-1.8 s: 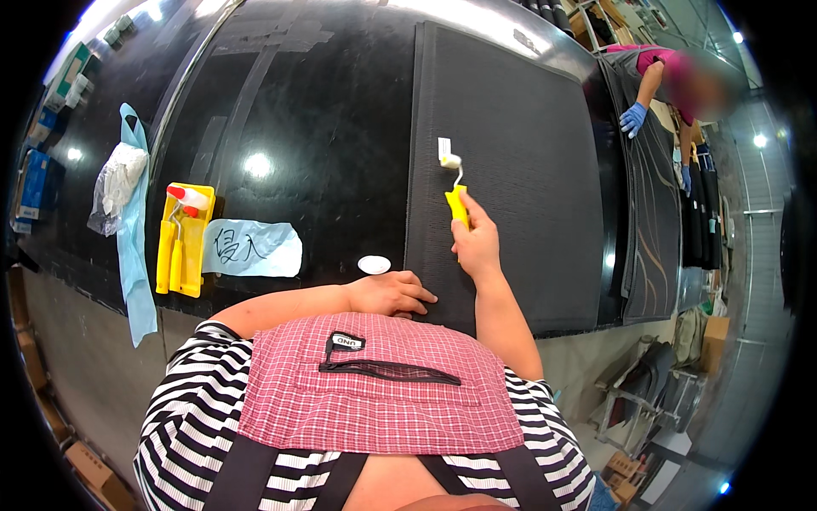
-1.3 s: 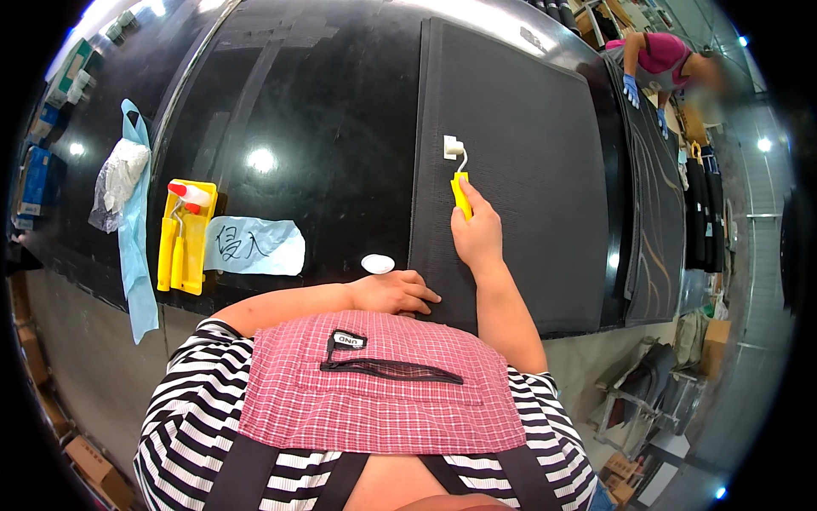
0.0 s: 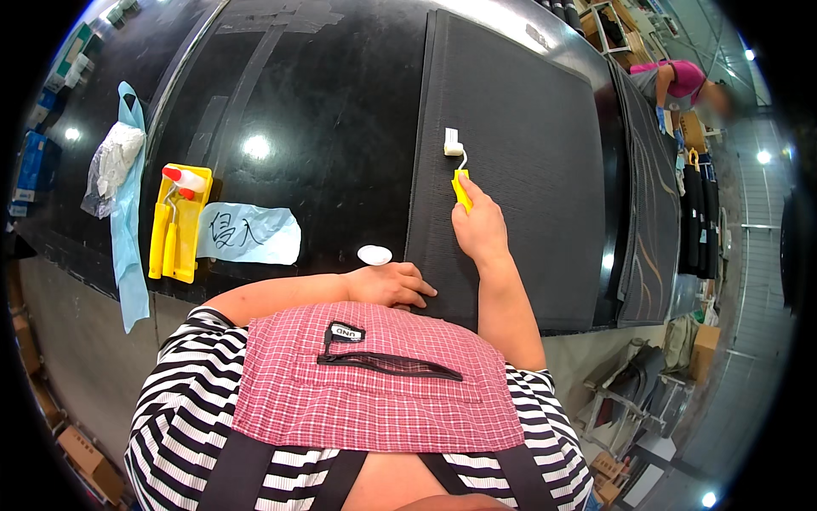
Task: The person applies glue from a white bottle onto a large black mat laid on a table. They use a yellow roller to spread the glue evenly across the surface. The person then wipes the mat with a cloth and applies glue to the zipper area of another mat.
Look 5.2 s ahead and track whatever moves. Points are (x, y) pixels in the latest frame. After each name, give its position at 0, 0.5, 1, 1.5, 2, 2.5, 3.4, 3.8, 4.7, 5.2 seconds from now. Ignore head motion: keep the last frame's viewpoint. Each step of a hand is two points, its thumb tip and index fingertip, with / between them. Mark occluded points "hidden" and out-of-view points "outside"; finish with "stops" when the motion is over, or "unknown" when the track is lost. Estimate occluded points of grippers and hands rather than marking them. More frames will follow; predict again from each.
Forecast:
small roller with yellow handle: (460, 178) (454, 183) (478, 203) (382, 184) (372, 187) (372, 187) (372, 187) hidden hidden hidden
folded black mats with white label: (513, 171) (513, 171) (513, 171) (513, 171) (513, 171) (511, 183) (565, 191) (591, 98) (634, 259) hidden
left hand: (409, 312)/(421, 305) (408, 312)/(422, 304) (410, 312)/(423, 304) (395, 314)/(408, 308) (387, 312)/(395, 276) (428, 303)/(412, 265) (436, 237)/(434, 190) (464, 104)/(460, 84) (494, 384)/(502, 387) (478, 437)/(480, 441)
right hand: (463, 204)/(465, 177) (450, 218)/(452, 187) (468, 224)/(483, 196) (385, 203)/(392, 183) (530, 254)/(540, 246) (586, 298)/(597, 302) (578, 269)/(580, 269) (588, 184)/(599, 174) (482, 420)/(483, 415) (449, 453)/(449, 449)

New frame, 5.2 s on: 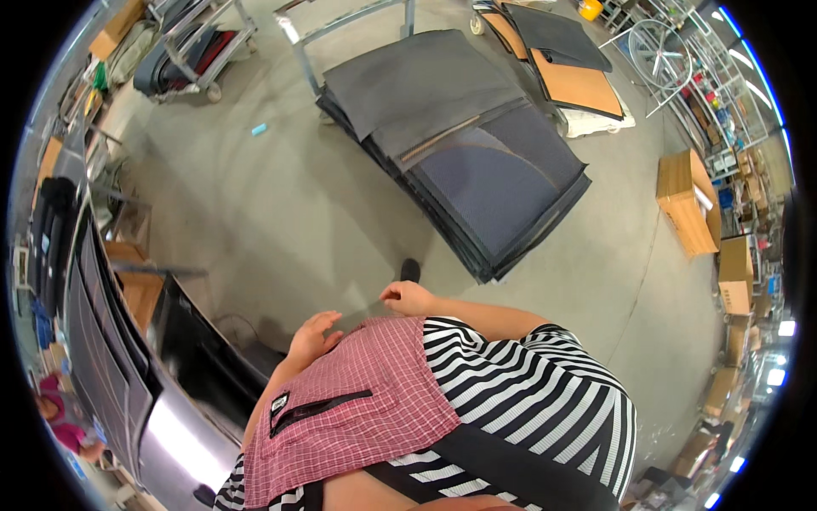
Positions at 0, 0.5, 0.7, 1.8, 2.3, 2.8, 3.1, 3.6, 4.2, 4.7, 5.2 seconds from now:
bundle of folded dark mesh mats: (424, 96) (424, 96) (422, 93) (397, 79) (399, 85) (388, 93) (399, 88) (386, 52) (385, 50) (393, 59) (422, 102)
left hand: (340, 334)/(339, 316) (392, 184)/(395, 175) (394, 147)/(395, 144) outside outside outside outside outside outside/(370, 1) (389, 5)/(395, 4) (399, 100)/(402, 101)
right hand: (387, 303)/(385, 297) (450, 208)/(449, 206) (478, 230)/(479, 230) (426, 214)/(427, 217) (430, 214)/(431, 217) (424, 166)/(426, 170) (411, 150)/(425, 166) (393, 26)/(401, 31) (399, 29)/(411, 27) (411, 58)/(421, 63) (440, 156)/(443, 173)

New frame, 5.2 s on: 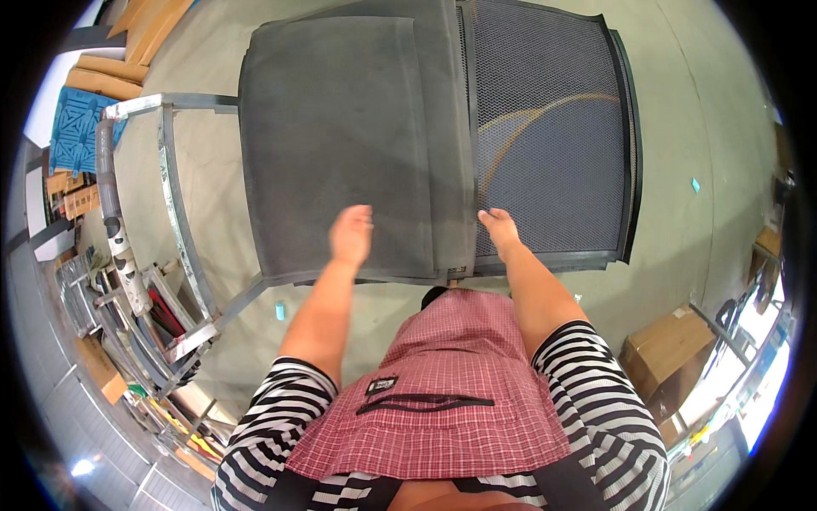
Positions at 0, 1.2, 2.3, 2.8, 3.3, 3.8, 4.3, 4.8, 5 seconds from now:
bundle of folded dark mesh mats: (357, 147) (400, 192) (692, 438) (640, 509) outside outside outside (554, 508) (552, 510)
left hand: (360, 219)/(363, 211) (346, 290)/(343, 272) (667, 431)/(681, 410) (670, 471)/(677, 460) outside outside outside (568, 477)/(568, 469) (561, 479)/(562, 468)
right hand: (478, 215)/(492, 213) (587, 219)/(591, 196) (624, 477)/(628, 471) outside outside outside outside/(595, 506) outside outside

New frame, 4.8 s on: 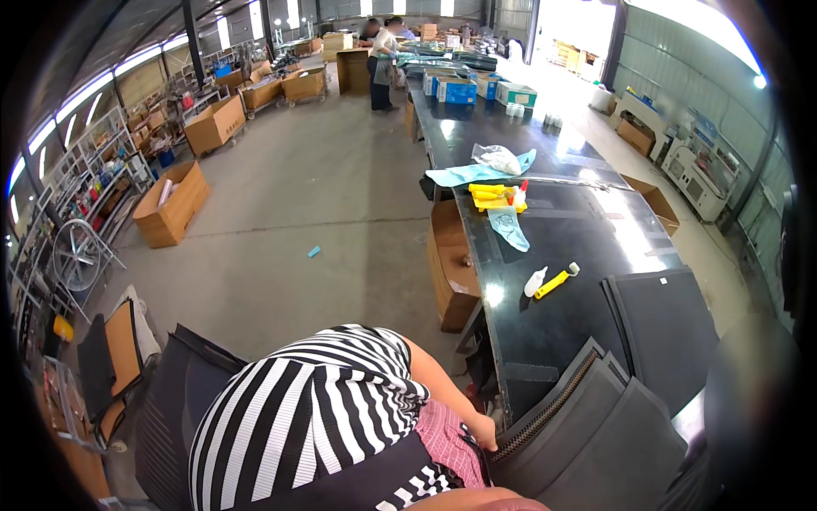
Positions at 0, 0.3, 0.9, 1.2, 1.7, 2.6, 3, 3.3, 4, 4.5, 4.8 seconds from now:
bundle of folded dark mesh mats: (594, 441) (595, 445) (601, 443) (583, 441) (565, 443) (560, 448) (570, 461) (600, 439) (563, 428) (567, 421) (566, 418)
left hand: (493, 450)/(490, 444) (488, 462)/(492, 451) (568, 444)/(585, 437) (634, 394)/(653, 376) (535, 369)/(536, 357) (529, 370)/(526, 343) (530, 357)/(533, 331) (573, 337)/(574, 310) (512, 353)/(510, 334) (516, 337)/(524, 320) (519, 342)/(524, 327)
right hand: outside outside (567, 455)/(578, 451) (573, 471)/(583, 470) (566, 509)/outside outside outside outside outside outside outside

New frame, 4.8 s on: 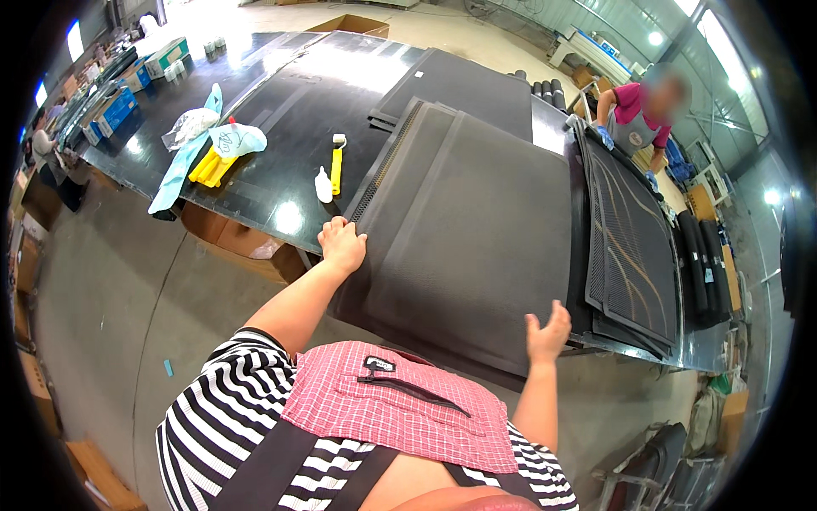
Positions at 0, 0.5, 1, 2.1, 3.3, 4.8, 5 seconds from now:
small white glue bottle: (323, 187) (323, 187) (323, 187) (323, 187) (386, 232) (425, 254) (425, 257)
left hand: (365, 238)/(354, 225) (410, 237)/(400, 236) (418, 271)/(404, 263) (312, 261)/(305, 259) (385, 246)/(386, 231) (144, 105)/(162, 112) (127, 143)/(146, 144)
right hand: (526, 320)/(552, 305) (420, 343)/(421, 303) (437, 355)/(439, 351) (433, 337)/(432, 326) (389, 246)/(393, 233) (457, 261)/(438, 266) (456, 262)/(437, 267)

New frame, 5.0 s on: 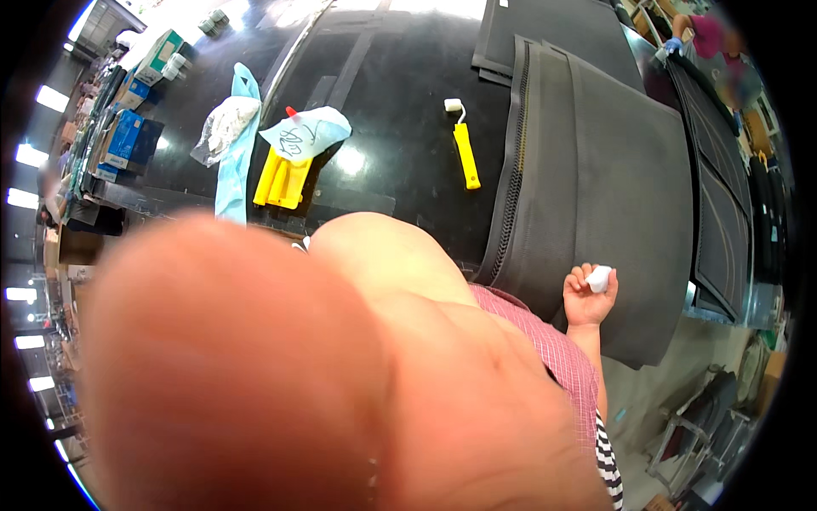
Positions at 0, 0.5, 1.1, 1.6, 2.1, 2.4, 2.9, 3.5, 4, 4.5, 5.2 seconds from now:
small white glue bottle: (599, 278) (599, 279) (576, 263) (468, 236) (384, 165) (377, 161) (355, 157) (355, 157) hidden hidden hidden
left hand: outside outside (475, 245)/(474, 228) (466, 245)/(476, 228) (394, 175)/(382, 153) (390, 176)/(359, 137) (381, 261)/(357, 255) (643, 403)/(642, 396) (677, 393)/(676, 389) (681, 340)/(677, 332) (735, 351)/(734, 347)
right hand: (616, 269)/(598, 275) (616, 270)/(599, 275) (592, 246)/(569, 250) (478, 208)/(458, 224) (496, 265)/(479, 268) (532, 306)/(516, 303) (592, 427)/(587, 422) (589, 468)/(587, 468) (599, 469)/(598, 471) (692, 439)/(691, 438) (705, 406)/(702, 408)

